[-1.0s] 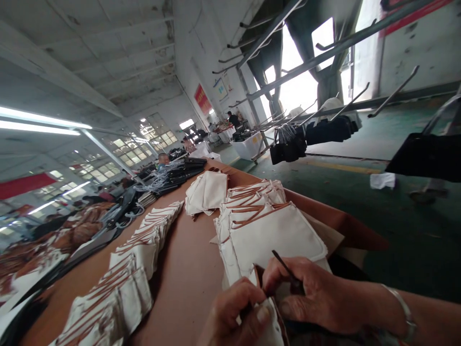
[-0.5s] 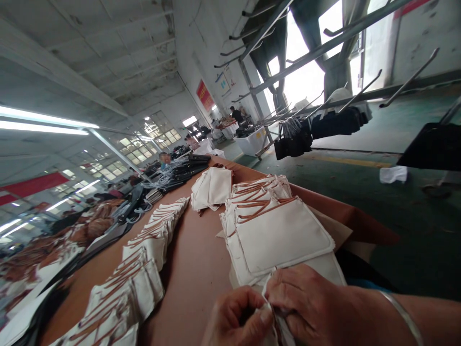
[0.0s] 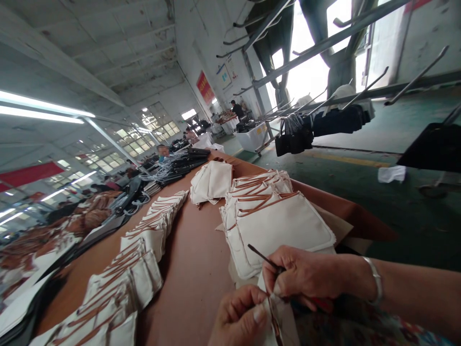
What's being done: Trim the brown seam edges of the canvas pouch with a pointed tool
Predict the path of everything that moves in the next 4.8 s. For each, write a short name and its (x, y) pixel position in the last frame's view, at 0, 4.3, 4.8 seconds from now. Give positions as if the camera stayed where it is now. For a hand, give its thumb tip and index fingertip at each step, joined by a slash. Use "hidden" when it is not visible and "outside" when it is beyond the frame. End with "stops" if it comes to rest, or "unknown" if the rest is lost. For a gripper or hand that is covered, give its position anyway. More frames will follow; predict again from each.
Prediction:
cream canvas pouch with brown trim: (277, 319) (279, 304) (282, 308)
right hand: (281, 294)/(270, 295) (279, 289)/(271, 282) (278, 284)/(270, 282)

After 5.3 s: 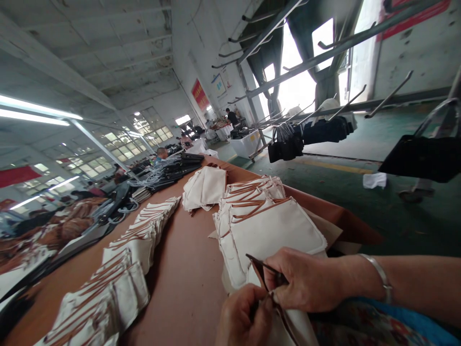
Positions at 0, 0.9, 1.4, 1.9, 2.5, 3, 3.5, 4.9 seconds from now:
cream canvas pouch with brown trim: (279, 317) (281, 326) (287, 326) (286, 330) (278, 332) (284, 327) (292, 307) outside
dark pointed tool with red handle: (277, 273) (297, 306) (296, 280) (298, 295) (299, 323) hidden hidden (289, 277)
right hand: (280, 304)/(275, 298) (293, 329)/(289, 328) (284, 304)/(283, 313) (296, 321)/(295, 323) (295, 335)/(302, 340) (320, 328)/(305, 325) (301, 257)/(297, 261) (281, 312)/(281, 303)

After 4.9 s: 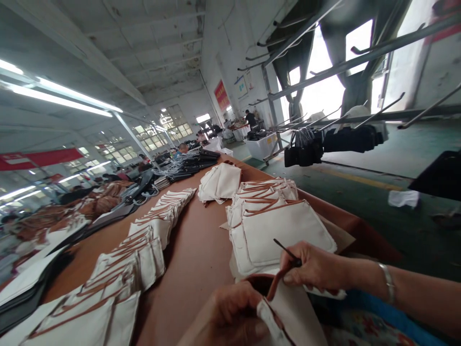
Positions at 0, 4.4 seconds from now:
cream canvas pouch with brown trim: (285, 312) (289, 279)
dark pointed tool with red handle: (295, 258) (321, 245)
right hand: (286, 282)/(285, 277) (304, 251)/(307, 262)

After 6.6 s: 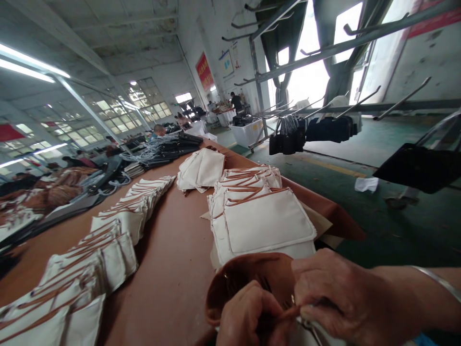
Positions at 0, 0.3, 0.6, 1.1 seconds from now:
dark pointed tool with red handle: (326, 304) (318, 291) (316, 299) (315, 278)
right hand: (308, 309)/(312, 322) (302, 301)/(310, 314) (298, 304)/(305, 314) (300, 295)/(306, 299)

